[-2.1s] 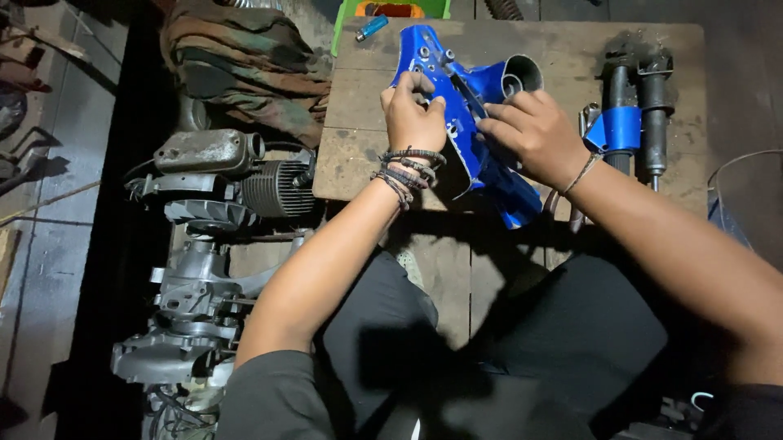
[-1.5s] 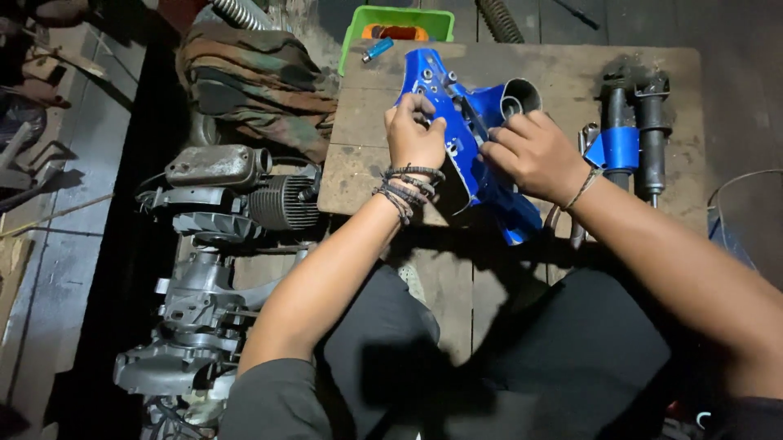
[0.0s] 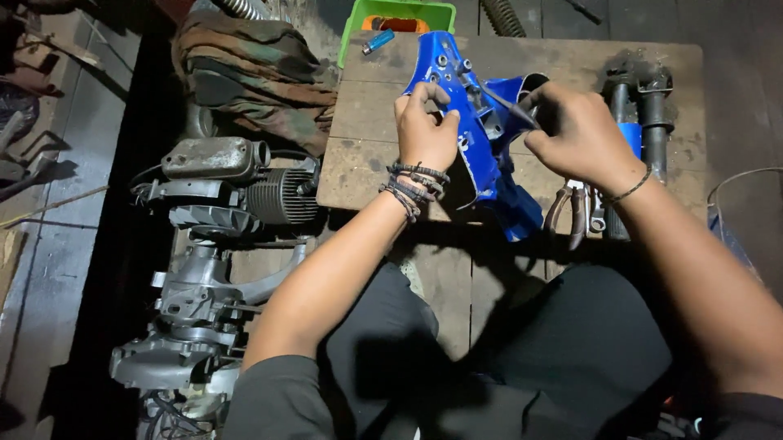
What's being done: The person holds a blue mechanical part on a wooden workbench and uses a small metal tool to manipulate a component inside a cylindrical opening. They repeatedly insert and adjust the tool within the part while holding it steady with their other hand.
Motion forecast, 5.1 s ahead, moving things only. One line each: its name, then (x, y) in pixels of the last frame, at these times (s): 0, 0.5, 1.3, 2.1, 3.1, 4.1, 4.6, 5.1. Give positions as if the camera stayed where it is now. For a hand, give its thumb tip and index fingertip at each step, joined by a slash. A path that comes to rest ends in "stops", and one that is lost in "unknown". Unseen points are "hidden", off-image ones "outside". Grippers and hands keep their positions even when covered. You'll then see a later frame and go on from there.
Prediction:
flat metal file: (531, 120) (515, 117) (494, 112) (488, 112) (487, 110) (479, 113) (479, 109) (490, 113)
right hand: (539, 134)/(528, 112) (538, 127)/(533, 107) (527, 137)/(517, 113) (518, 128)/(510, 130) (519, 125)/(508, 125) (510, 128)/(501, 129) (506, 118)/(500, 121) (524, 136)/(514, 116)

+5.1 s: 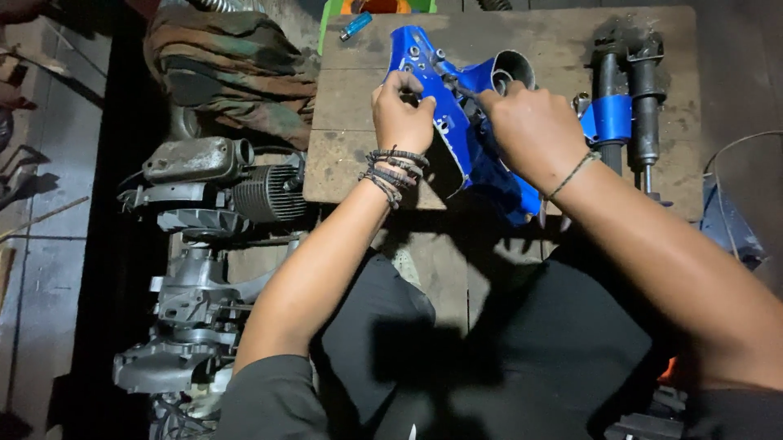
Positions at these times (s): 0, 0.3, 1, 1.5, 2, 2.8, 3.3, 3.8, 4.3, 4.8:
right hand: (509, 118)/(497, 97) (508, 116)/(490, 89) (504, 103)/(491, 101) (497, 112)/(487, 115) (499, 108)/(489, 112) (498, 109)/(489, 109) (489, 107)/(483, 113) (491, 110)/(484, 110) (508, 117)/(498, 116) (504, 110)/(494, 112)

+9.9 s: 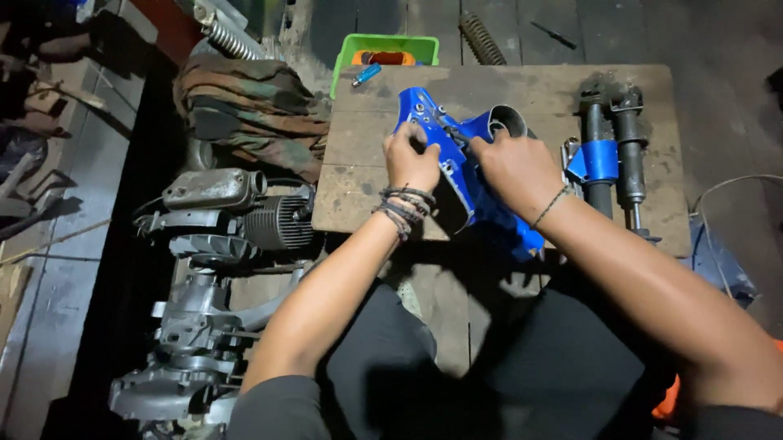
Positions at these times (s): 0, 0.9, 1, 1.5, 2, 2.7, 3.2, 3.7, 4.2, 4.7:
blue metal handlebar housing: (465, 169) (462, 171) (464, 170) (465, 170) (465, 174) (461, 170) (464, 171) (464, 171) (469, 173) (474, 184)
flat metal file: (466, 141) (467, 144) (467, 143) (466, 144) (466, 148) (466, 146) (467, 147) (466, 147) (469, 139) (483, 152)
right hand: (493, 149)/(486, 152) (495, 154)/(486, 154) (494, 154)/(488, 154) (493, 159)/(483, 156) (497, 159)/(484, 157) (497, 159)/(486, 157) (497, 159)/(486, 159) (497, 157)/(487, 155) (496, 149)/(487, 150) (514, 165)/(504, 160)

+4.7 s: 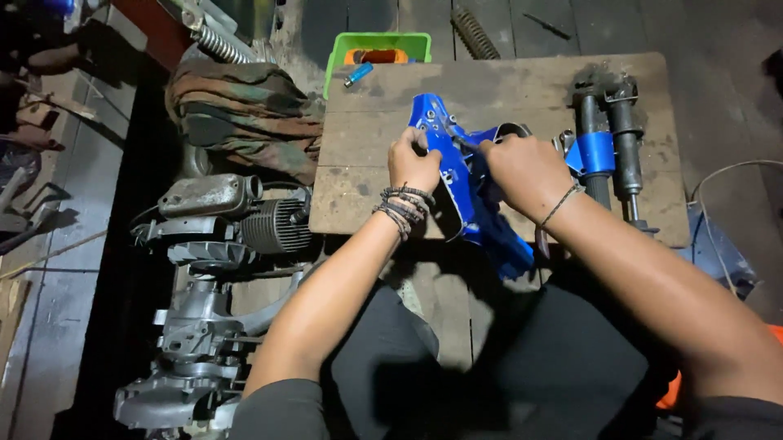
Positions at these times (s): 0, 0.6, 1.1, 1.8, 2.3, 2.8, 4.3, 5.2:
flat metal file: (476, 148) (458, 153) (455, 152) (463, 154) (460, 150) (459, 148) (457, 149) (470, 148)
left hand: (434, 158)/(424, 152) (420, 153)/(416, 146) (426, 154)/(425, 144) (432, 152)/(424, 135) (438, 149)/(428, 127) (438, 147)/(432, 127) (440, 145)/(429, 127) (445, 144)/(436, 123)
right hand: (507, 160)/(497, 155) (483, 160)/(475, 159) (476, 158)/(473, 158) (490, 161)/(486, 161) (483, 156)/(480, 154) (481, 156)/(483, 158) (479, 156)/(475, 154) (495, 158)/(485, 151)

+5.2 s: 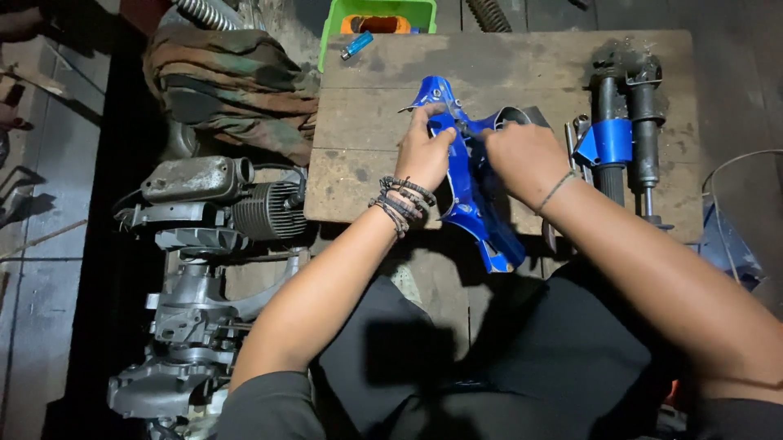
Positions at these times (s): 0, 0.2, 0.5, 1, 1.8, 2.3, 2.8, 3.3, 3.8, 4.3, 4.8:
blue metal handlebar housing: (471, 172) (469, 173) (471, 174) (469, 174) (467, 176) (462, 172) (455, 176) stops
flat metal file: (478, 136) (473, 134) (468, 132) (469, 130) (461, 130) (488, 120) (530, 110) (542, 108) (538, 88) (528, 97) (512, 107)
left hand: (453, 131)/(443, 108) (454, 132)/(444, 108) (453, 132)/(442, 108) (453, 131)/(440, 108) (450, 131)/(440, 111) (445, 130)/(436, 110) (421, 133)/(411, 118) (427, 147)/(412, 114) (429, 147)/(419, 120) (447, 164)/(445, 127) (451, 169)/(450, 125)
right hand: (504, 148)/(494, 139) (496, 140)/(495, 138) (490, 138)/(489, 136) (494, 135)/(493, 143) (485, 134)/(484, 146) (513, 121)/(521, 130) (522, 115)/(524, 96) (525, 112)/(538, 106) (534, 97)/(542, 93) (523, 98)/(524, 94) (507, 113)/(505, 103)

